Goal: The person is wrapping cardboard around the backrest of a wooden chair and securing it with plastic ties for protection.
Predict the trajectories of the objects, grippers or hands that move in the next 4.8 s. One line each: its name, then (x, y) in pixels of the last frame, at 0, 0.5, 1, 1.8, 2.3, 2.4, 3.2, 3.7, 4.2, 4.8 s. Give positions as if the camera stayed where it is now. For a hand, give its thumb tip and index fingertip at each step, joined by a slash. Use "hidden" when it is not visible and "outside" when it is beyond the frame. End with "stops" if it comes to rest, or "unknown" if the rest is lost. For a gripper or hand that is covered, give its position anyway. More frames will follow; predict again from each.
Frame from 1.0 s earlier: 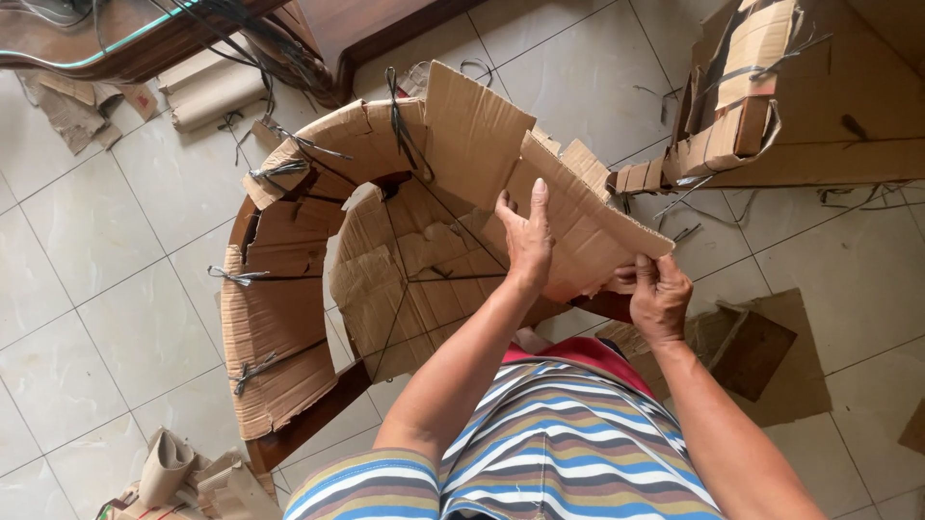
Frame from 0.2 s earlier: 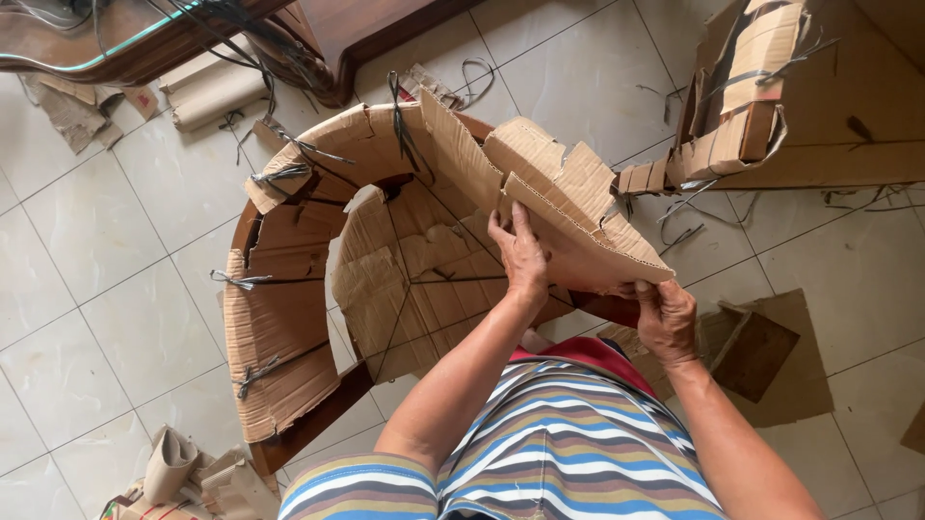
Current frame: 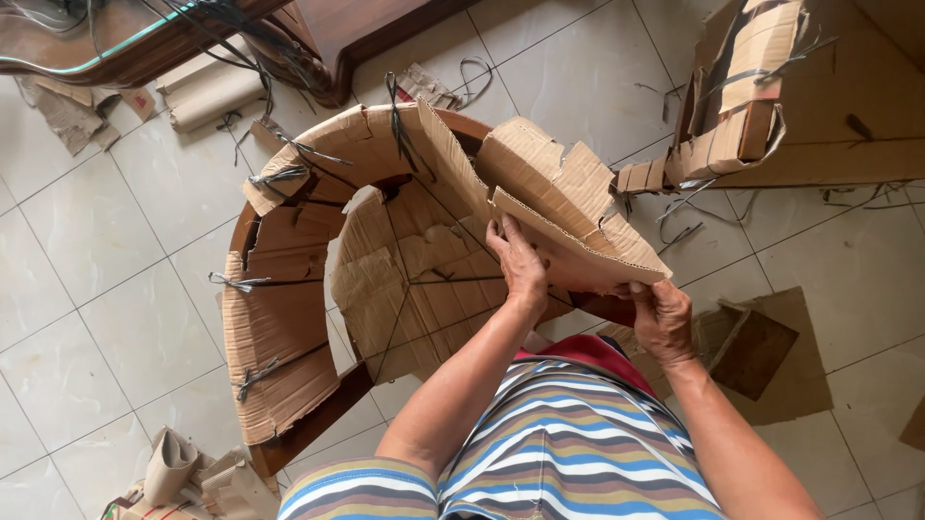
creased brown cardboard sheet: (546, 235) (546, 210) (540, 213) (539, 189) (543, 178) (545, 178) (533, 178) (531, 173) (529, 169) (527, 161)
left hand: (504, 211)/(492, 223) (488, 168)/(462, 184) (486, 132)/(489, 147) (498, 136)/(450, 171) (509, 124)/(452, 160) (507, 125)/(455, 157) (501, 127)/(495, 146) (498, 169)/(513, 183) (498, 151)/(529, 168) (538, 160)/(554, 174)
right hand: (636, 279)/(628, 284) (640, 267)/(630, 283) (639, 267)/(629, 284) (628, 239)/(619, 250) (625, 236)/(657, 203) (617, 235)/(610, 203) (569, 225)/(592, 207) (566, 228)/(598, 201) (561, 224)/(596, 203) (571, 203)/(590, 198)

